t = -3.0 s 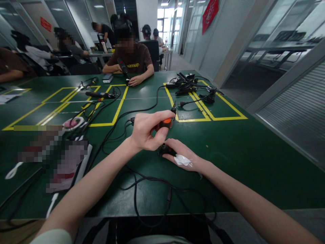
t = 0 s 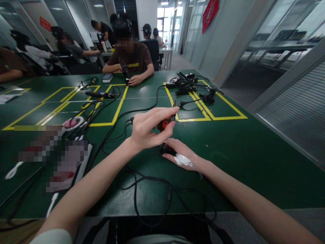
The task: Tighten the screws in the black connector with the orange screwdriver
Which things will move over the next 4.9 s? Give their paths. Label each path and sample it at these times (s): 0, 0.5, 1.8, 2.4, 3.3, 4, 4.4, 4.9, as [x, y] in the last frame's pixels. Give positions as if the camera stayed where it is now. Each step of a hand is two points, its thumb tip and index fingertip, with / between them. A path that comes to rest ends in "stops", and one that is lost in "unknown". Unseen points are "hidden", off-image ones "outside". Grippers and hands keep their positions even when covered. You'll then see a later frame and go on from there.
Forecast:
left hand: [171, 122]/[182, 113] [164, 121]/[178, 114] [168, 122]/[177, 118] [173, 119]/[169, 124] [167, 118]/[168, 123] [173, 119]/[174, 123] [178, 123]/[174, 125] [176, 121]/[175, 122]

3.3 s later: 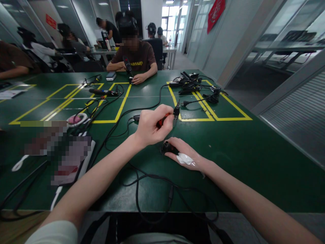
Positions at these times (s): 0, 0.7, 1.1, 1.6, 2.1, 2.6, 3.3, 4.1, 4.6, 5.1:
orange and black screwdriver: [162, 121] [166, 122] [166, 124] [168, 122] [168, 120] [167, 121] [164, 121] [168, 125] [170, 126] [165, 126]
left hand: [172, 116]/[173, 122] [177, 117]/[179, 121] [183, 121]/[178, 123] [180, 119]/[179, 120] [173, 120]/[174, 125] [178, 119]/[176, 121] [179, 120]/[166, 127] [182, 122]/[183, 120] [180, 124]/[188, 117] [173, 125]/[180, 123]

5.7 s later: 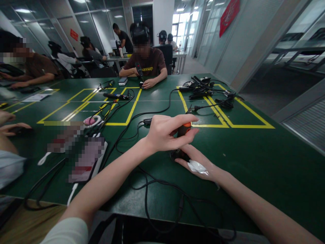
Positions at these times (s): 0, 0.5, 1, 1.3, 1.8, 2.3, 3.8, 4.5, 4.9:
orange and black screwdriver: [183, 129] [178, 129] [179, 132] [176, 131] [178, 130] [181, 133] stops
left hand: [197, 131]/[196, 124] [186, 130]/[185, 132] [193, 131]/[178, 135] [186, 129]/[174, 135] [193, 127]/[193, 127] [196, 130]/[194, 128] [198, 133]/[181, 133] [196, 132]/[190, 131] [190, 130]/[196, 127]

